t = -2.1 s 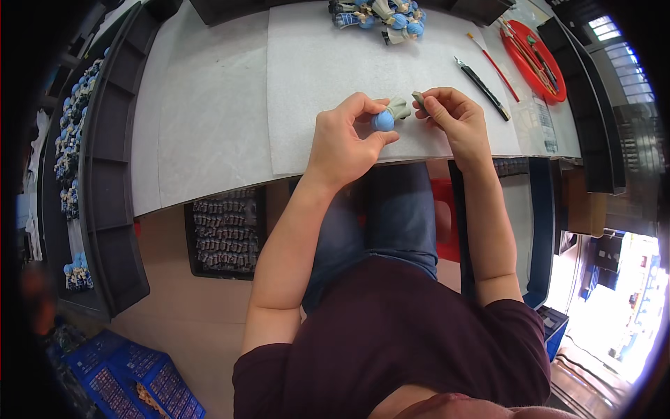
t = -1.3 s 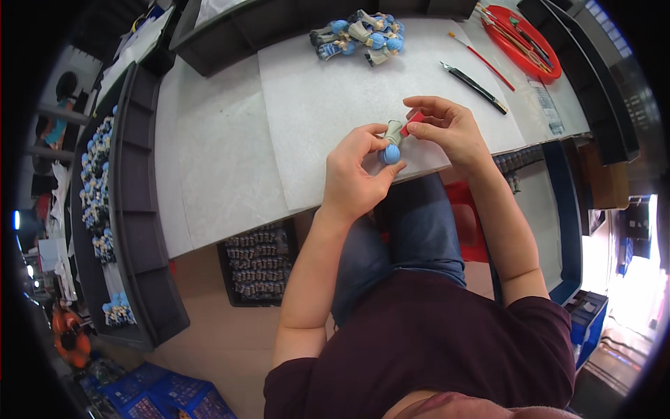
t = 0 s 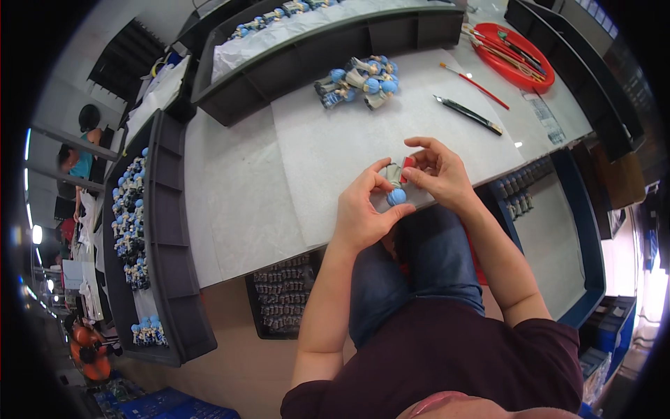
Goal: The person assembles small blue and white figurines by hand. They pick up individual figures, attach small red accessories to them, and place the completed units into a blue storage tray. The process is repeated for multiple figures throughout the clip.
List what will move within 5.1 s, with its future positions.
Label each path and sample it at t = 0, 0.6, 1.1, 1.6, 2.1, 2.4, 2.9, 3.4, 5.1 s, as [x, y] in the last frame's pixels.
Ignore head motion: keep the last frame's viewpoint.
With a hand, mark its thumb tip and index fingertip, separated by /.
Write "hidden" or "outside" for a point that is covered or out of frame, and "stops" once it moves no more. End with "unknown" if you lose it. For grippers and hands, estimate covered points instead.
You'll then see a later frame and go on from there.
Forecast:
blue-haired figurine: [396, 185] [398, 180] [401, 185] [396, 185] [395, 188] [394, 186] [394, 186] [394, 184] [537, 147]
small red and grey eraser block: [406, 168] [411, 161] [417, 164] [413, 170] [405, 166] [404, 166] [402, 166] [404, 161] [421, 130]
left hand: [411, 210]/[390, 191] [412, 203]/[390, 186] [413, 209]/[392, 187] [411, 210]/[391, 194] [410, 210]/[390, 197] [412, 207]/[390, 194] [411, 207]/[388, 193] [412, 205]/[389, 194] [365, 188]/[357, 170]
right hand: [406, 172]/[407, 144] [409, 163]/[409, 137] [412, 167]/[412, 141] [410, 173]/[412, 143] [403, 165]/[417, 150] [401, 164]/[424, 154] [402, 164]/[421, 157] [401, 163]/[419, 154] [535, 167]/[543, 157]

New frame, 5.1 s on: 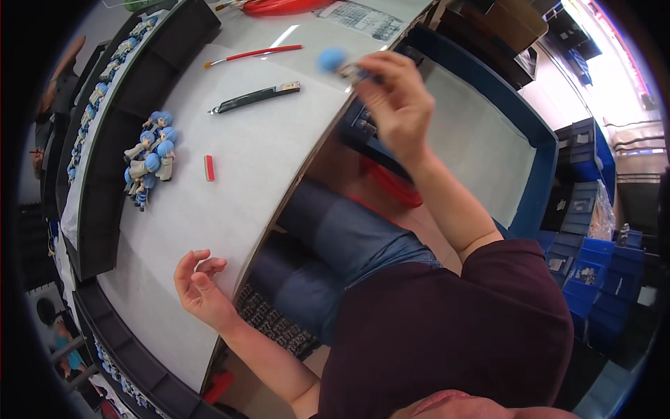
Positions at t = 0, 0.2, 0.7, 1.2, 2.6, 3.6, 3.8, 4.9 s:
blue-haired figurine: [345, 68] [436, 72] [419, 101] hidden hidden hidden hidden hidden
small red and grey eraser block: [209, 168] [209, 168] [209, 168] [209, 168] [207, 177] [212, 154] stops
blue-haired figurine: [144, 166] [144, 166] [144, 166] [144, 166] [212, 225] [209, 230] [209, 227] [208, 233]
left hand: [197, 275]/[191, 250] [203, 266]/[195, 248] [206, 261]/[201, 248] [220, 248]/[213, 239] [179, 255]/[183, 238] [176, 258]/[172, 239] [185, 254]/[174, 237] [191, 256]/[171, 241]
right hand: [360, 94]/[362, 75] [445, 78]/[442, 76] [425, 96]/[425, 101] [445, 78]/[450, 76] [215, 182]/[194, 176] [210, 249]/[194, 226] [217, 251]/[193, 217] [218, 252]/[193, 220]

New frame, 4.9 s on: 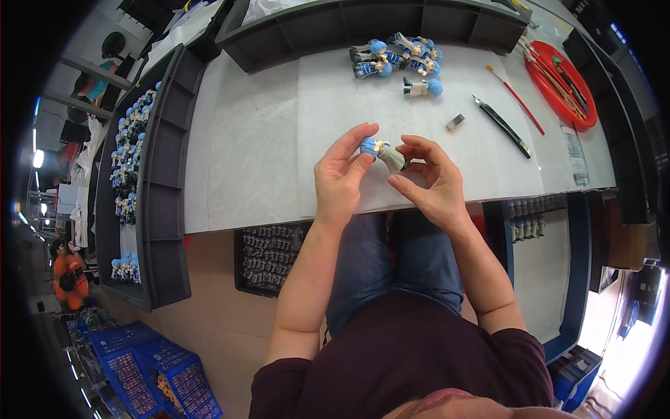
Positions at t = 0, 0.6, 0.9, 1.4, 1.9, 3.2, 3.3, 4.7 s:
blue-haired figurine: [382, 153] [382, 152] [385, 153] [384, 154] [582, 203] hidden hidden hidden
blue-haired figurine: [411, 46] [411, 46] [411, 46] [411, 46] [411, 46] [411, 46] [411, 46] [371, 151]
left hand: [371, 153]/[365, 124] [368, 161]/[367, 125] [370, 162]/[371, 128] [373, 164]/[367, 128] [360, 158]/[355, 127] [382, 160]/[384, 141] [383, 160]/[385, 141] [347, 136]/[359, 123]
right hand: [394, 177]/[403, 138] [394, 175]/[403, 140] [396, 174]/[404, 138] [394, 175]/[402, 142] [580, 211]/[585, 210] [444, 88]/[438, 57] [430, 76]/[423, 46] [395, 160]/[390, 140]

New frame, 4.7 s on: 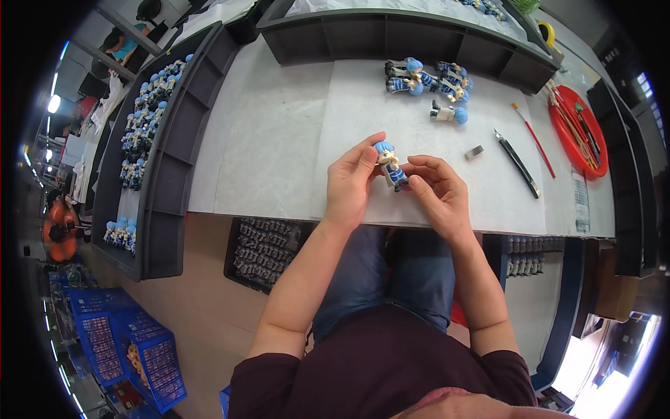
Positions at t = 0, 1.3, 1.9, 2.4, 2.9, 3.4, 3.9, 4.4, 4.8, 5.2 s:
blue-haired figurine: [390, 166] [397, 163] [399, 164] [397, 165] [397, 167] [402, 170] [402, 169] [404, 172] [401, 174] [399, 176]
left hand: [370, 147]/[383, 136] [384, 156]/[388, 138] [387, 164]/[386, 136] [384, 164]/[383, 133] [380, 171]/[380, 137] stops
right hand: [412, 179]/[410, 158] [402, 189]/[412, 157] [405, 186]/[416, 155] [403, 186]/[416, 155] [402, 186]/[414, 158] [406, 185]/[414, 160] [410, 183]/[416, 159] [409, 184]/[420, 154] [405, 186]/[419, 160] [403, 188]/[416, 163]

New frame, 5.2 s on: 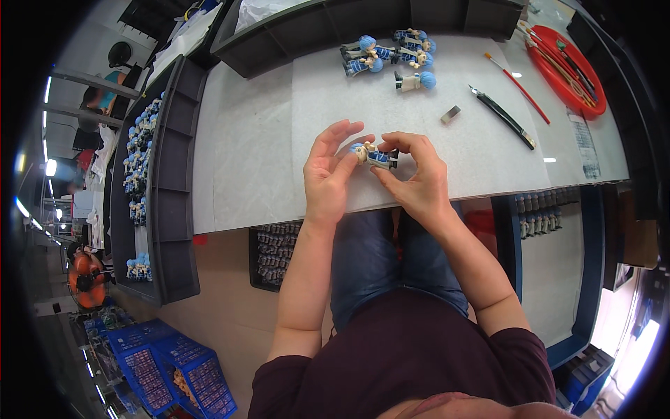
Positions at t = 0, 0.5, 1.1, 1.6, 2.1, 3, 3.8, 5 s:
blue-haired figurine: [374, 156] [460, 138] [561, 222] hidden hidden hidden hidden hidden
blue-haired figurine: [416, 82] [416, 82] [416, 82] [416, 82] [412, 79] [372, 145] [377, 149] [374, 142]
left hand: [358, 154]/[348, 120] [342, 150]/[337, 122] [345, 153]/[342, 129] [363, 155]/[362, 134] [373, 151]/[376, 136] [351, 134]/[363, 120] [352, 135]/[367, 121] [363, 148]/[353, 118]
right hand: [382, 167]/[387, 139] [473, 158]/[491, 138] [563, 223]/[567, 223] [601, 203]/[607, 202] [408, 90]/[395, 66] [391, 158]/[385, 134] [379, 179]/[381, 135] [393, 153]/[394, 123]

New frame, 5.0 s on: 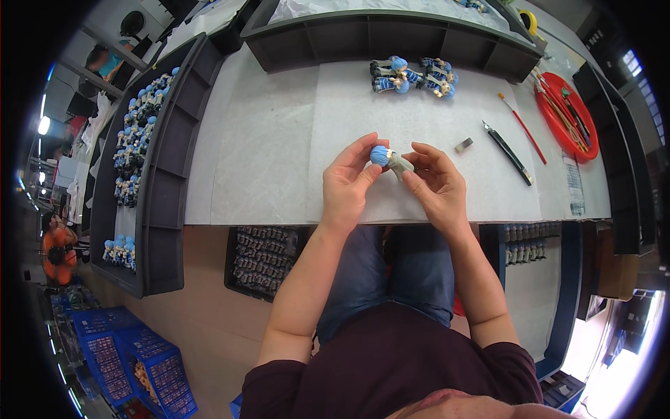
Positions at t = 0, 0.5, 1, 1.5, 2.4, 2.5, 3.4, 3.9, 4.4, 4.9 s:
blue-haired figurine: [392, 160] [393, 160] [396, 166] [395, 167] [543, 252] [543, 252] hidden hidden hidden hidden
blue-haired figurine: [419, 80] [419, 80] [419, 80] [419, 80] [419, 80] [419, 80] [419, 80] [406, 125] [390, 159] [390, 165]
left hand: [381, 164]/[376, 134] [384, 167]/[380, 136] [390, 177]/[383, 135] [380, 169]/[375, 135] [362, 165]/[356, 136] [363, 165]/[356, 136] [391, 169]/[388, 146] [376, 150]/[383, 135] [378, 151]/[383, 135] [373, 150]/[382, 142]
right hand: [409, 174]/[413, 145] [404, 179]/[413, 147] [405, 182]/[416, 152] [406, 182]/[413, 161] [545, 253]/[548, 253] [545, 252]/[548, 252] [421, 96]/[417, 75] [404, 105]/[402, 93] [410, 176]/[402, 157] [399, 190]/[398, 161]

